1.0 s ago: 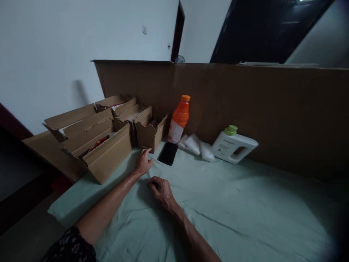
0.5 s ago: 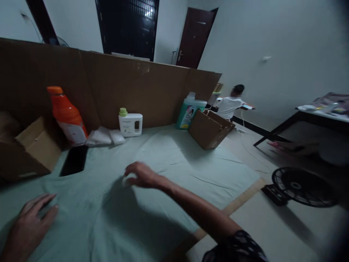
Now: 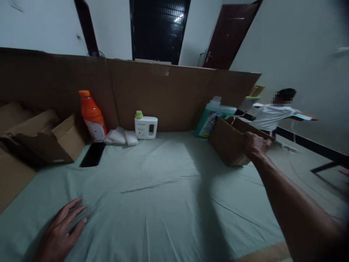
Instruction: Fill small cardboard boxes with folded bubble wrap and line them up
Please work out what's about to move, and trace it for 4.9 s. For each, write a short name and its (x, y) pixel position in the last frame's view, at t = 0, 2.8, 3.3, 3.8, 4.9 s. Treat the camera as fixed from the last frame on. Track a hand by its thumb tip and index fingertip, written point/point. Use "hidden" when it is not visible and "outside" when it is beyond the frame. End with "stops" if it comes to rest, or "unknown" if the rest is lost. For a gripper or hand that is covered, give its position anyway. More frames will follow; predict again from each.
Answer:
bubble wrap sheet: (131, 138) (128, 144) (86, 219) (116, 233) (119, 224)
bubble wrap sheet: (131, 138) (126, 144) (79, 221) (103, 246) (102, 240)
left hand: (85, 216)/(88, 206) (121, 151)/(120, 158) (52, 233)/(42, 248) (106, 220)/(93, 236) (102, 211)/(110, 195)

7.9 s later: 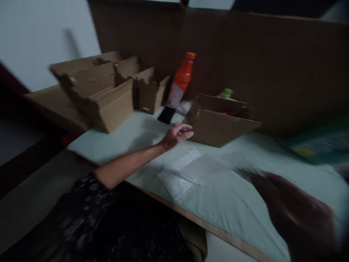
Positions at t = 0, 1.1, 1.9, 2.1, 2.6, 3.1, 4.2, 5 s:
bubble wrap sheet: (224, 164) (199, 180) (238, 218) (221, 210) (211, 182) (193, 185) (205, 173) (207, 173)
bubble wrap sheet: (180, 173) (167, 172) (207, 167) (204, 166) (215, 156) (205, 170) (210, 168) (209, 169)
left hand: (192, 134)/(194, 129) (171, 156)/(175, 145) (210, 154)/(209, 144) (203, 154)/(196, 142) (202, 183)/(203, 173) (185, 183)/(189, 167) (189, 173)/(192, 165) (190, 172)/(198, 162)
right hand: (251, 178)/(249, 172) (223, 169)/(221, 164) (273, 204)/(265, 187) (244, 188)/(239, 177) (237, 172)/(236, 162) (213, 175)/(213, 163) (214, 189)/(208, 186) (208, 195)/(208, 188)

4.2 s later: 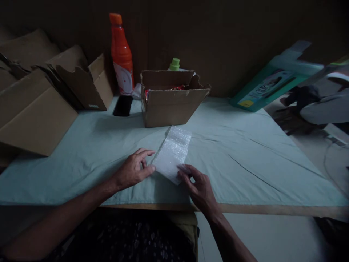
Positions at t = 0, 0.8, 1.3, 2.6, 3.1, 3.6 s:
bubble wrap sheet: (171, 159) (173, 156) (174, 150) (173, 162) (174, 153) (168, 167)
bubble wrap sheet: (173, 153) (174, 152) (174, 150) (173, 162) (174, 153) (168, 167)
left hand: (154, 167)/(157, 154) (158, 162)/(164, 148) (156, 173)/(168, 161) (163, 171)/(170, 164) (164, 155)/(162, 144) (168, 172)/(169, 162)
right hand: (181, 172)/(177, 169) (178, 179)/(176, 172) (177, 172)/(175, 176) (179, 172)/(175, 167) (182, 165)/(177, 159) (176, 177)/(172, 172)

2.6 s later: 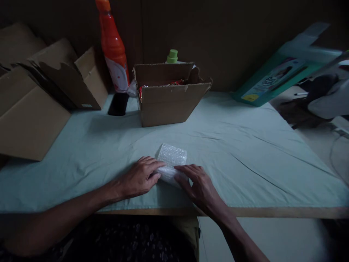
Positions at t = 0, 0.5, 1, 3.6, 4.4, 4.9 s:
open cardboard box with red snack bag: (168, 95) (168, 95) (168, 95) (170, 137) (170, 129) (174, 123)
bubble wrap sheet: (171, 164) (172, 154) (164, 171) (190, 148) (197, 140) (197, 140)
bubble wrap sheet: (171, 164) (172, 154) (164, 171) (190, 148) (197, 140) (197, 140)
left hand: (160, 174)/(167, 166) (161, 158)/(159, 145) (165, 177)/(166, 165) (123, 157)/(136, 153) (125, 147)/(129, 132) (150, 147)/(144, 126)
right hand: (177, 175)/(173, 169) (180, 167)/(175, 161) (173, 181)/(170, 175) (200, 145)/(198, 149) (230, 133)/(211, 121) (202, 145)/(201, 139)

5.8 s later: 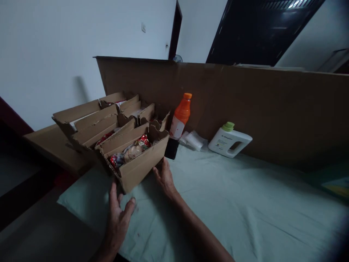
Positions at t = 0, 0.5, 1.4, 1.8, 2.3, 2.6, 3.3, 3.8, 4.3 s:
open cardboard box with red snack bag: (136, 156) (131, 151) stops
left hand: (131, 195)/(117, 180) (135, 190)/(121, 176) (146, 212)/(137, 192) (141, 212)/(137, 194) (162, 234)/(167, 227) (156, 232)/(161, 222) (156, 238)/(158, 223) (168, 220)/(173, 213) (179, 211)/(186, 208)
right hand: (153, 168)/(159, 154) (145, 175)/(148, 157) (142, 195)/(142, 180) outside/(132, 243) outside/(133, 252) outside/(132, 255) outside outside/(137, 253) outside/(138, 252)

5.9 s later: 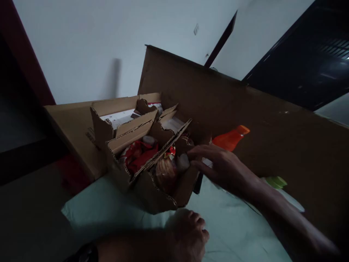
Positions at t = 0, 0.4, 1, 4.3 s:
bubble wrap sheet: (183, 162) (218, 176) (250, 188) hidden
bubble wrap sheet: (183, 162) (218, 176) (250, 188) hidden

